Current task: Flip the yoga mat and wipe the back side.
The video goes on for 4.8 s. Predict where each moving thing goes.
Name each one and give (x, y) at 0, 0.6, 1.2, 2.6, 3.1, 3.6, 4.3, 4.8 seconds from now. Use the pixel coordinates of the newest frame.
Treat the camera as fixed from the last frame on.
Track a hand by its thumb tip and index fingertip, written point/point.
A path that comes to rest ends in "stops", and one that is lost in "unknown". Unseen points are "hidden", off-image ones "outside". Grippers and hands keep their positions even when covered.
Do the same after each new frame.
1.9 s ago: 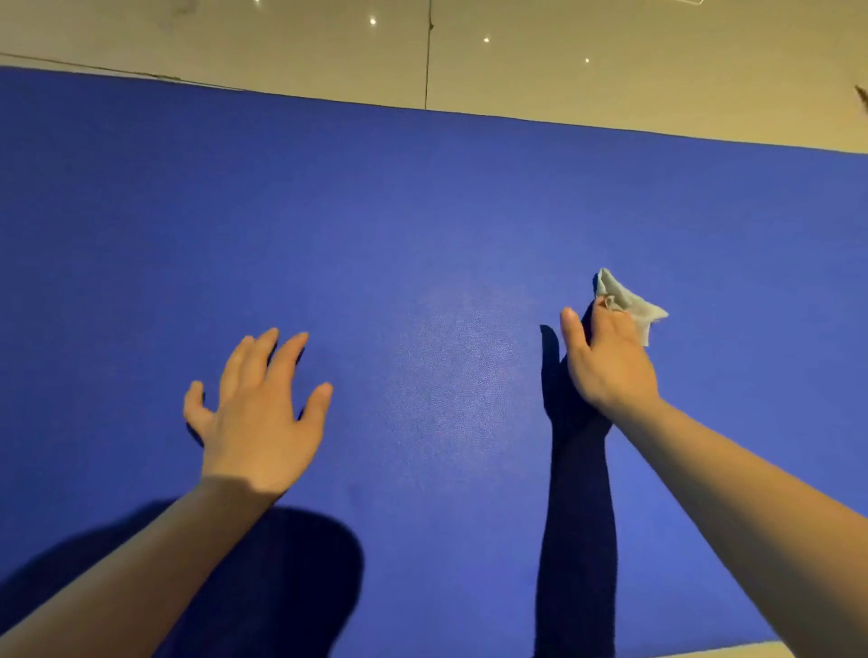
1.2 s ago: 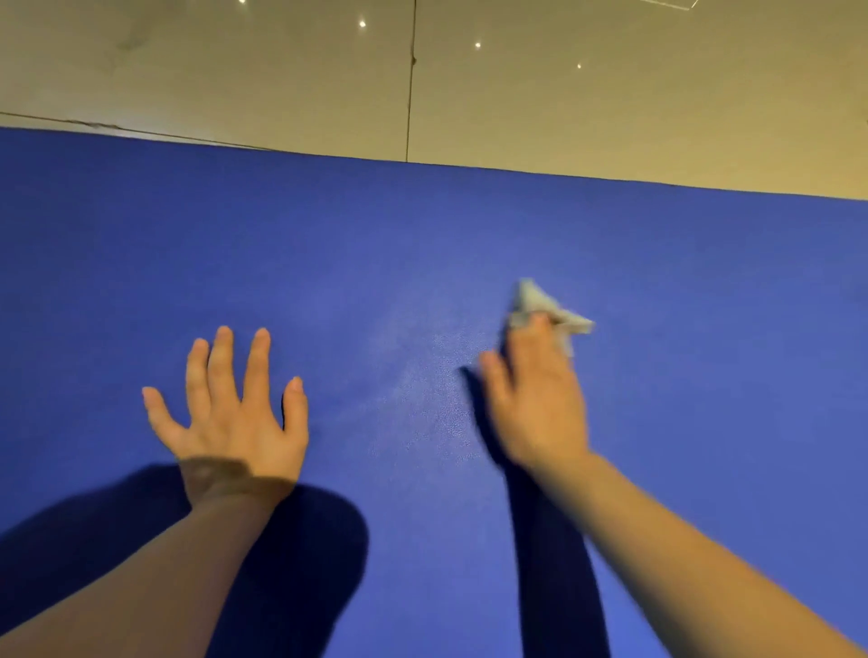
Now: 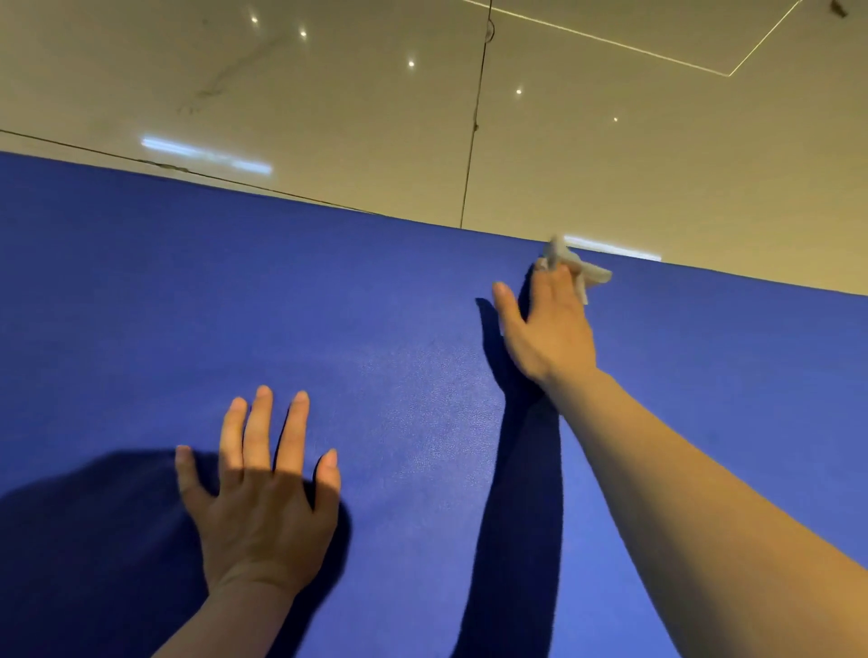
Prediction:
pale gray wet wipe: (572, 266) (611, 257) (577, 256) (423, 354) (526, 402) (628, 480) (488, 528) (588, 590)
left hand: (322, 457)/(292, 398) (324, 458)/(294, 402) (325, 457)/(294, 401) (317, 459)/(289, 405) (345, 492)/(291, 401) outside/(175, 584) outside/(176, 583) outside/(176, 600)
right hand: (500, 284)/(534, 268) (537, 251)/(576, 254) (505, 248)/(547, 247) (350, 428)/(397, 357) (426, 453)/(488, 392) (528, 494)/(593, 462) (396, 595)/(455, 513) (487, 618)/(537, 556)

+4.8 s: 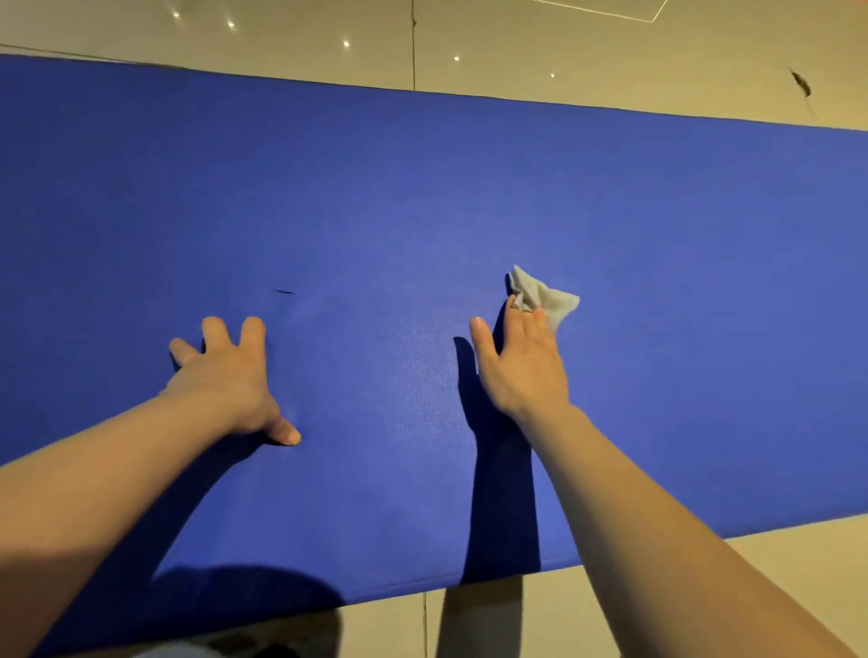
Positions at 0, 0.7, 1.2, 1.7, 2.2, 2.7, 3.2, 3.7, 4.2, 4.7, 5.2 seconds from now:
pale gray wet wipe: (541, 297) (452, 366) (488, 373) (548, 426) (610, 471) (581, 514) (560, 548) (465, 474) (413, 448) (344, 423) (355, 375)
left hand: (298, 439)/(252, 341) (298, 437)/(253, 340) (356, 478)/(307, 378) (359, 495)/(316, 384) (358, 496)/(314, 387) (358, 496)/(317, 388) (357, 495)/(317, 391) (190, 515)/(157, 424) (187, 516)/(137, 416) (224, 473)/(226, 420) (260, 373)/(261, 335)
right hand: (475, 323)/(507, 301) (380, 420)/(415, 368) (419, 410)/(449, 368) (474, 468)/(503, 415) (543, 482)/(567, 460) (517, 535)/(539, 493) (476, 586)/(507, 539) (413, 526)/(437, 475) (356, 499)/(394, 445) (290, 497)/(321, 432) (289, 450)/(329, 387)

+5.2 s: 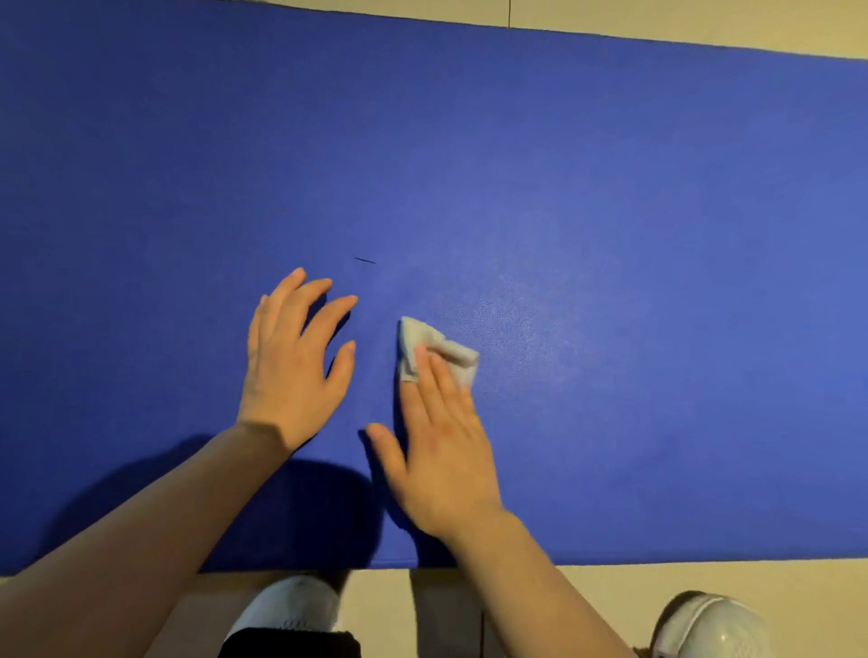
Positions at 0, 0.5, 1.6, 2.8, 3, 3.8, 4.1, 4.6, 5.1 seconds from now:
pale gray wet wipe: (435, 351) (499, 293) (558, 205) (594, 137) (442, 127) (505, 31) (569, 31) (560, 50) (533, 140)
left hand: (345, 342)/(344, 303) (378, 308)/(364, 252) (369, 324)/(359, 277) (368, 317)/(360, 263) (367, 313)/(356, 263) (371, 299)/(360, 268) (372, 318)/(362, 265) (371, 320)/(364, 264) (370, 294)/(360, 266)
right hand: (373, 421)/(407, 359) (418, 327)/(467, 291) (501, 241)/(518, 216) (531, 155)/(554, 161) (398, 172)/(416, 151) (456, 51)/(477, 35) (512, 30)/(533, 53) (513, 69)/(527, 103) (485, 173)/(496, 179)

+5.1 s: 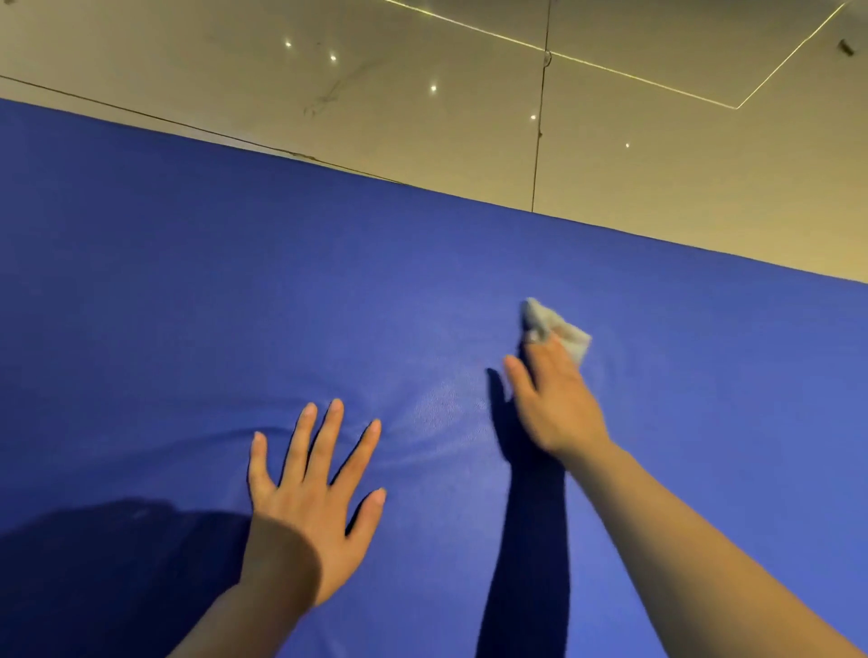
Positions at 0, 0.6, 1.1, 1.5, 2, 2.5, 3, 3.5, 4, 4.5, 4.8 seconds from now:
blue yoga mat: (468, 427) (468, 427) (468, 427) (468, 427) (468, 427) (468, 427) (468, 427) (468, 427) (532, 447) (657, 473) (683, 499)
pale gray wet wipe: (555, 330) (545, 416) (401, 522) (619, 567) (607, 638) outside outside outside outside outside outside
left hand: (374, 478)/(365, 431) outside/(242, 547) outside/(234, 589) outside/(221, 594) outside outside outside outside outside outside outside
right hand: (507, 355)/(513, 353) (488, 450)/(508, 414) (318, 610)/(361, 517) (540, 579)/(555, 554) outside/(555, 603) outside outside outside outside outside outside

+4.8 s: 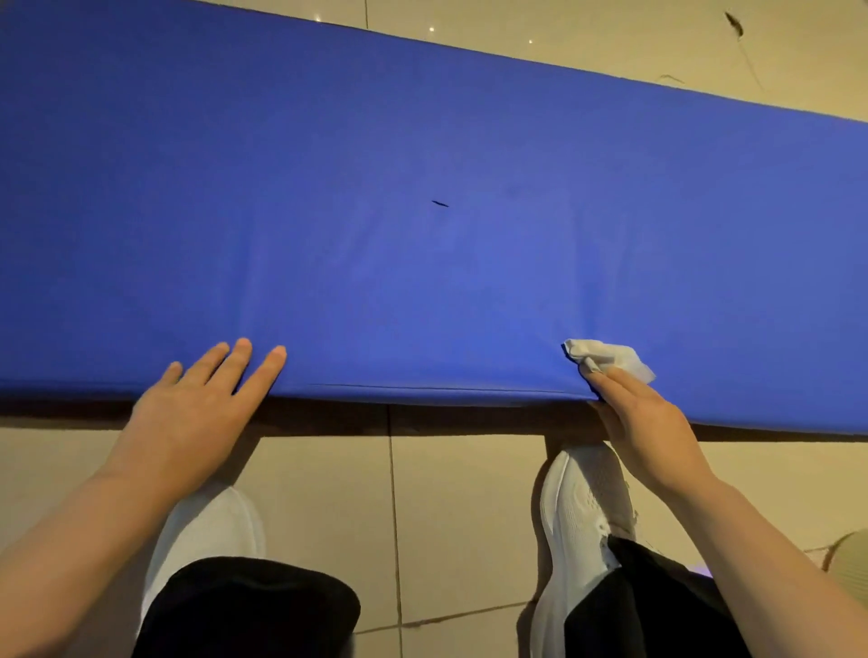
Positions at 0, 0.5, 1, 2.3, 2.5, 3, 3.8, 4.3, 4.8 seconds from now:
blue yoga mat: (502, 217) (468, 241) stops
pale gray wet wipe: (608, 360) (521, 376) (497, 421) (513, 385) (518, 367) (447, 404) (412, 416) (538, 364) (491, 401)
left hand: (175, 424)/(248, 355) (283, 470)/(266, 439) (291, 477)/(269, 434) (316, 460)/(269, 434) (311, 461)/(266, 436) (373, 405)/(366, 373) (408, 445)/(381, 376) (382, 464)/(370, 406) (350, 490)/(344, 442)
right hand: (595, 400)/(583, 370) (515, 410)/(508, 379) (518, 413)/(527, 391) (516, 406)/(521, 368) (540, 371)/(528, 353) (479, 387)/(448, 382) (411, 415)/(409, 401) (541, 381)/(537, 378) (503, 451)/(476, 406)

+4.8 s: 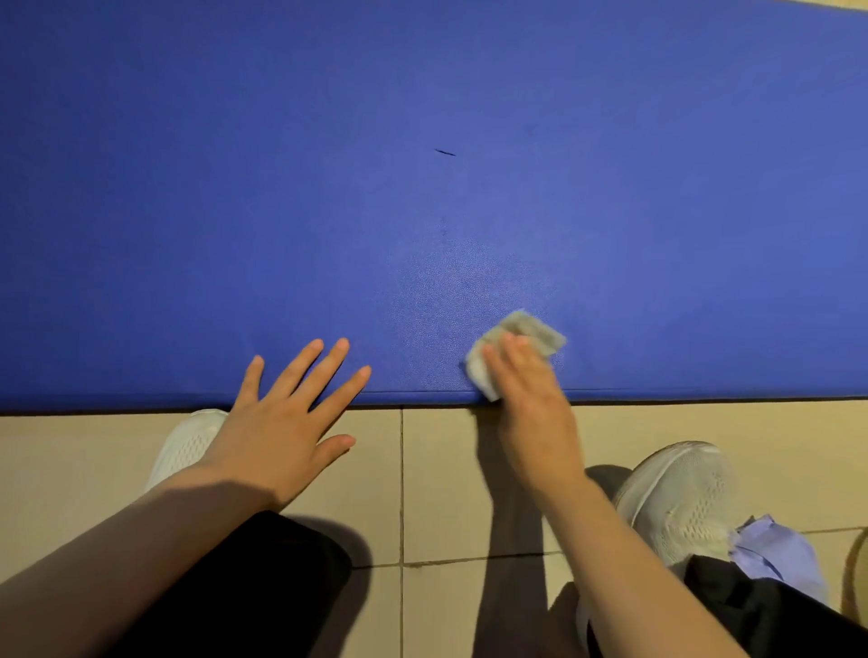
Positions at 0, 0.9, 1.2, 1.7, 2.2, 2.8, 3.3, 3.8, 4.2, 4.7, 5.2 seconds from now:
pale gray wet wipe: (513, 346) (412, 303) (543, 235) (479, 225) (424, 219) (406, 186) (406, 163) (451, 107) (564, 45) (547, 8) outside
left hand: (358, 423)/(354, 377) (349, 378)/(341, 344) (351, 376)/(344, 339) (326, 437)/(326, 342) (355, 404)/(357, 310) (362, 291)/(356, 268) (336, 139)/(321, 116) (332, 120)/(305, 95) stops
right hand: (522, 399)/(497, 351) (425, 345)/(396, 309) (535, 270)/(511, 244) (496, 264)/(458, 255) (448, 255)/(407, 233) (430, 218)/(390, 181) (427, 191)/(393, 187) (446, 136)/(429, 116) (542, 50)/(545, 67) (512, 17)/(528, 29) outside

